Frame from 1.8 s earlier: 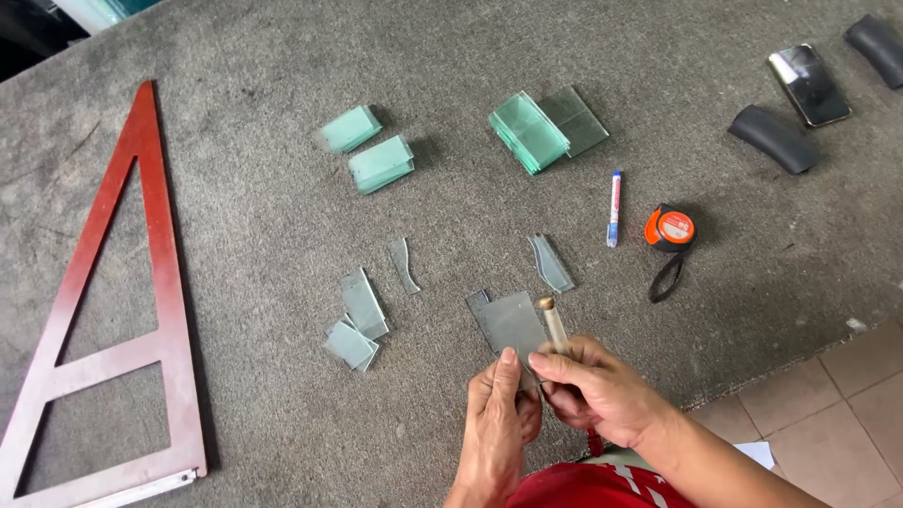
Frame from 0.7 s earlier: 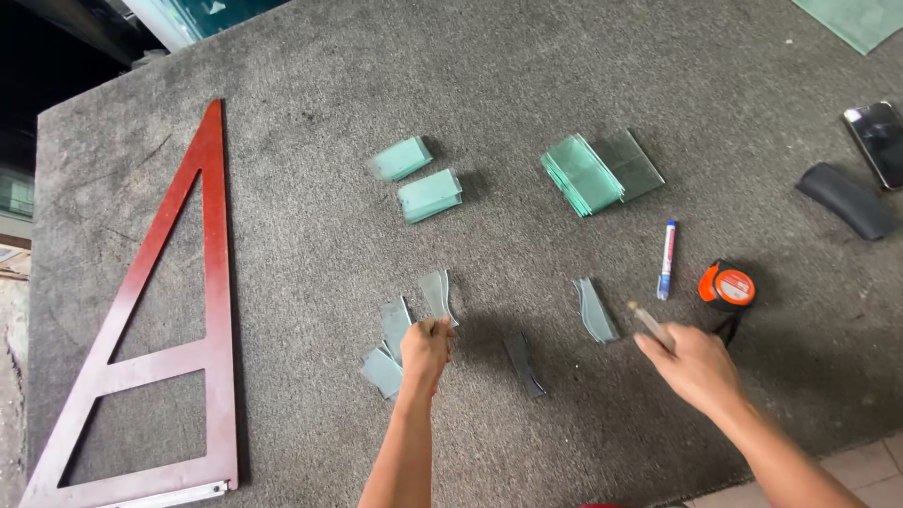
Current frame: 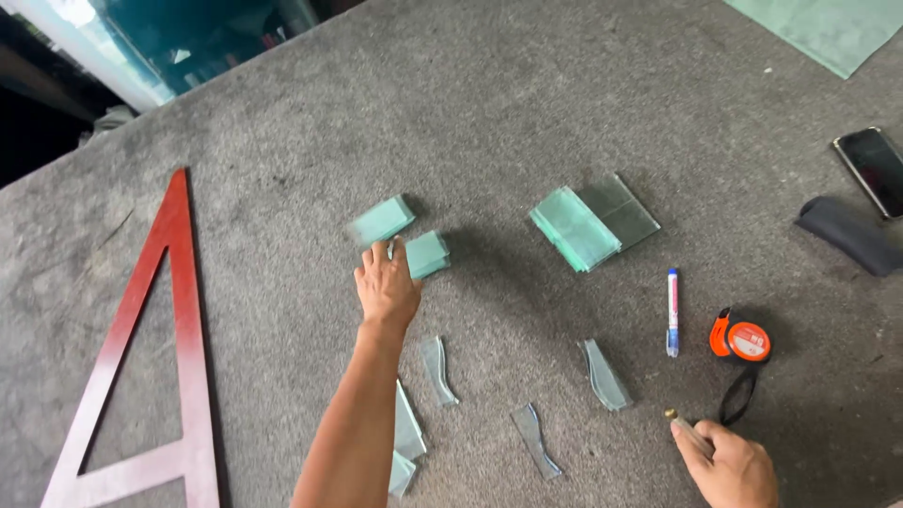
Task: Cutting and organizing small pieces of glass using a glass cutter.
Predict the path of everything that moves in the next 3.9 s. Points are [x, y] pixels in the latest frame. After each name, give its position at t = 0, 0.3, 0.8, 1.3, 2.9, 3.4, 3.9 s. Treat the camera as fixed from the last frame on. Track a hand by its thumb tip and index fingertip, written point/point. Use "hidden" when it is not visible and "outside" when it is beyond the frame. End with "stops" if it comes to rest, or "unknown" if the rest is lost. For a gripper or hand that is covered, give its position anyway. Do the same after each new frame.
glass cutter with brass end: [691, 435] [693, 443] [677, 414] [609, 472] outside outside outside
small clear glass piece: [422, 254] [432, 250] [506, 429] outside hidden hidden hidden
left hand: [417, 283]/[395, 239] [417, 273]/[409, 243] [509, 422]/[510, 413] outside unknown
right hand: [681, 436]/[704, 457] [681, 445]/[705, 469] [662, 443]/[662, 446] outside outside outside outside

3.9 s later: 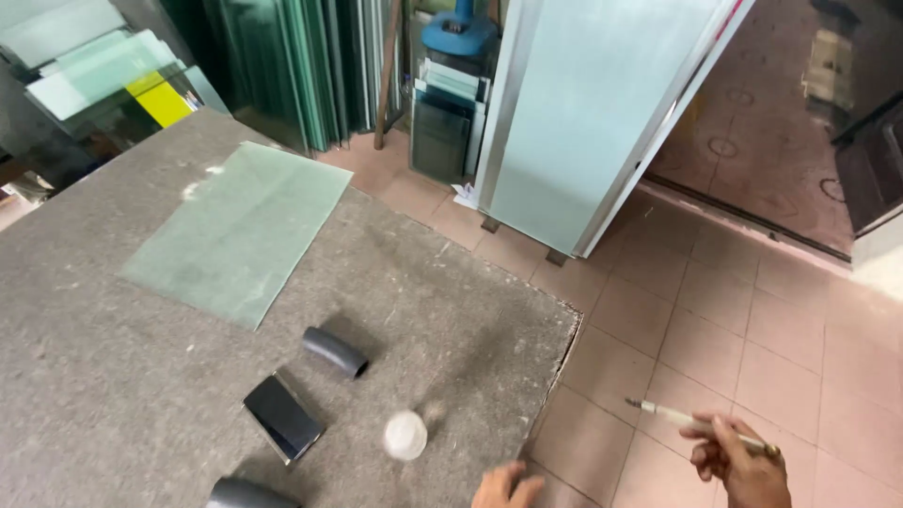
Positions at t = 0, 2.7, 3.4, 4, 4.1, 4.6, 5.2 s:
glass cutter with brass end: [703, 426] outside outside outside outside outside outside
left hand: [538, 485]/[522, 470] outside outside outside outside outside outside
right hand: [721, 423]/[694, 420] outside outside outside outside outside outside

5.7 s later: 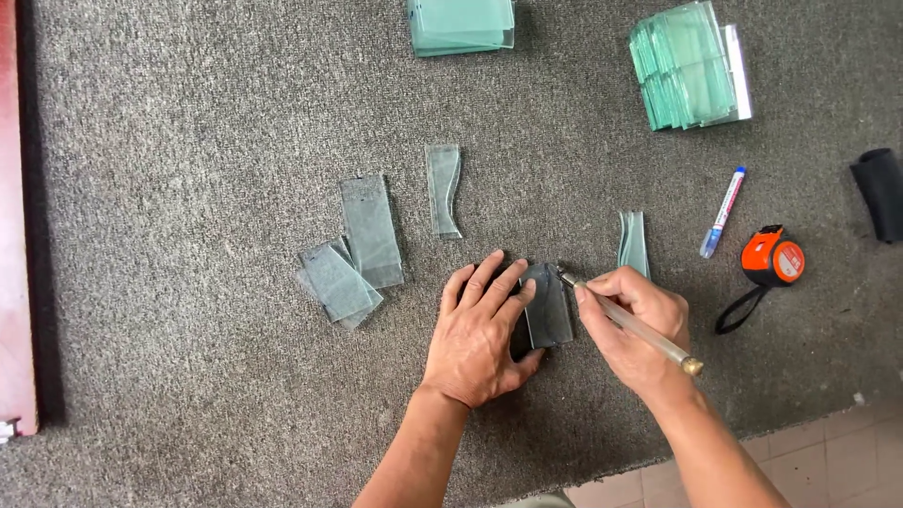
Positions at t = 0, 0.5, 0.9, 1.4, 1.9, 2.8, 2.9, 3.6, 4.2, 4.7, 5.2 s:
glass cutter with brass end: [629, 320] [628, 318] [628, 317] [628, 323] [622, 328] [611, 345] [611, 347] [609, 366] [620, 383] [650, 400] [633, 299]
small clear glass piece: [546, 305] [546, 303] [550, 302] [553, 300] [552, 299] [549, 296] [548, 295] [547, 292] [546, 292] [549, 291] [562, 289]
left hand: [536, 354]/[530, 284] [536, 354]/[531, 281] [540, 353]/[534, 280] [541, 351]/[535, 279] [541, 351]/[535, 279] [543, 347]/[533, 277] [542, 346]/[532, 276] [536, 340]/[526, 273] [536, 341]/[526, 274] [540, 341]/[532, 274] [572, 343]/[565, 269]
right hand: [583, 286]/[588, 292] [580, 286]/[589, 300] [584, 286]/[590, 301] [581, 282]/[593, 305] [579, 284]/[590, 309] [575, 301]/[581, 327] [574, 305]/[579, 328] [568, 328]/[581, 348] [577, 349]/[595, 363] [600, 374]/[623, 382] [616, 307]/[595, 310]

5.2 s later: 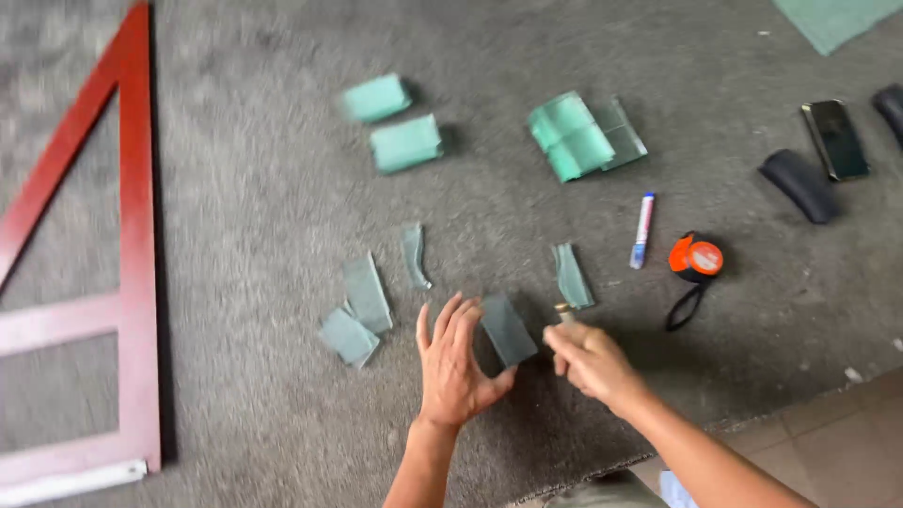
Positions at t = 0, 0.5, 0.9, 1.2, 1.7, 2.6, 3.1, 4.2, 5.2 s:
glass cutter with brass end: [570, 327] [605, 331] [626, 360] [606, 381] [604, 375] [605, 346] [621, 333] [625, 312] [565, 269]
small clear glass piece: [506, 330] [542, 321] [567, 325] [560, 324] [558, 326] [565, 316] [524, 305] [418, 220] [424, 237]
curved glass piece: hidden hidden hidden hidden hidden hidden [579, 305] [568, 272] hidden
left hand: [511, 367]/[484, 309] [536, 360]/[546, 384] [559, 361]/[557, 389] [554, 360]/[549, 387] [552, 364]/[550, 391] [567, 354]/[570, 391] [534, 340]/[545, 373] [420, 230]/[392, 233] [433, 243]/[413, 218]
right hand: [555, 336]/[545, 344] [569, 353]/[575, 367] [640, 370]/[619, 377] [620, 386]/[607, 393] [614, 380]/[601, 382] [585, 361]/[587, 393] [602, 335]/[596, 361] [615, 320]/[626, 339] [557, 291]/[579, 282]

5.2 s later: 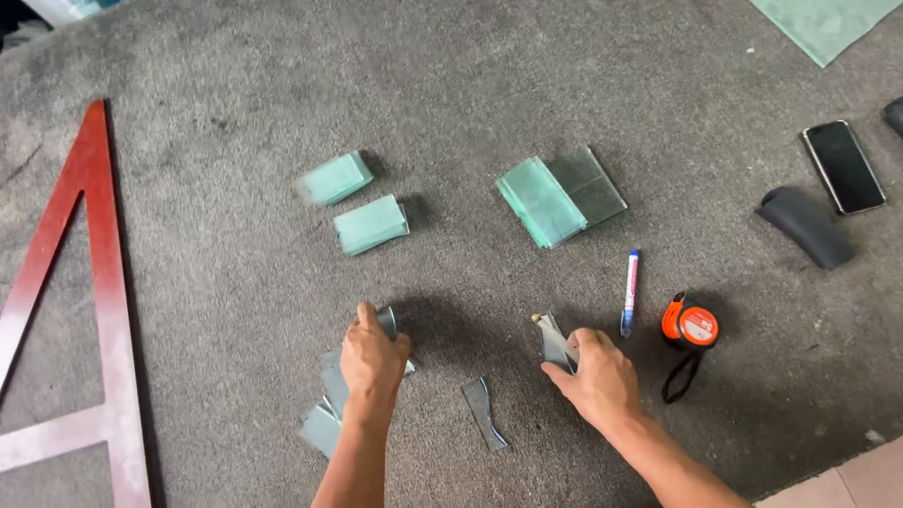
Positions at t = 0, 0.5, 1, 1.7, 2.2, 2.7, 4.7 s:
glass cutter with brass end: [556, 339] [583, 335] [577, 348] [545, 342] [537, 325] [487, 268] [563, 419]
small clear glass piece: [389, 333] [368, 354] stops
stack of curved glass pieces: [555, 346] [553, 358] [548, 360] [545, 359] [535, 344] [484, 282] [465, 273]
left hand: [400, 340]/[372, 317] [489, 382]/[481, 366] [536, 401]/[543, 384] [523, 396]/[517, 370] [484, 427]/[479, 407] [421, 382]/[413, 362] [462, 353]/[430, 337]
right hand: [552, 367]/[575, 352] [563, 365]/[583, 358] [574, 385]/[592, 374] [549, 383]/[569, 368] [545, 369]/[558, 353] [494, 298]/[509, 287] [584, 438]/[586, 431]

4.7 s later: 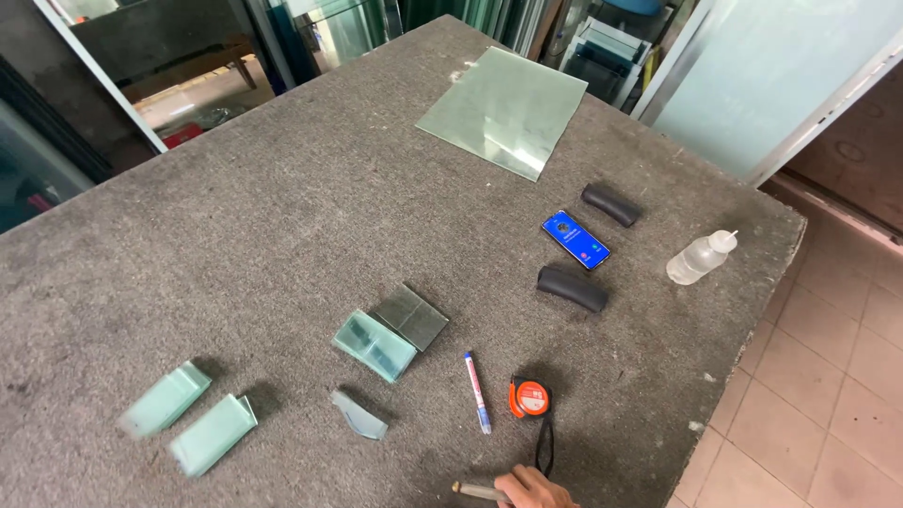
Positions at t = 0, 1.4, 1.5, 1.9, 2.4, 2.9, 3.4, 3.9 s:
glass cutter with brass end: [483, 491] [405, 506] outside outside [431, 490] [447, 484] [461, 491] outside
left hand: [374, 477]/[338, 477] outside outside outside outside outside outside outside
right hand: [507, 498]/[504, 492] outside outside outside outside outside [435, 497]/outside outside

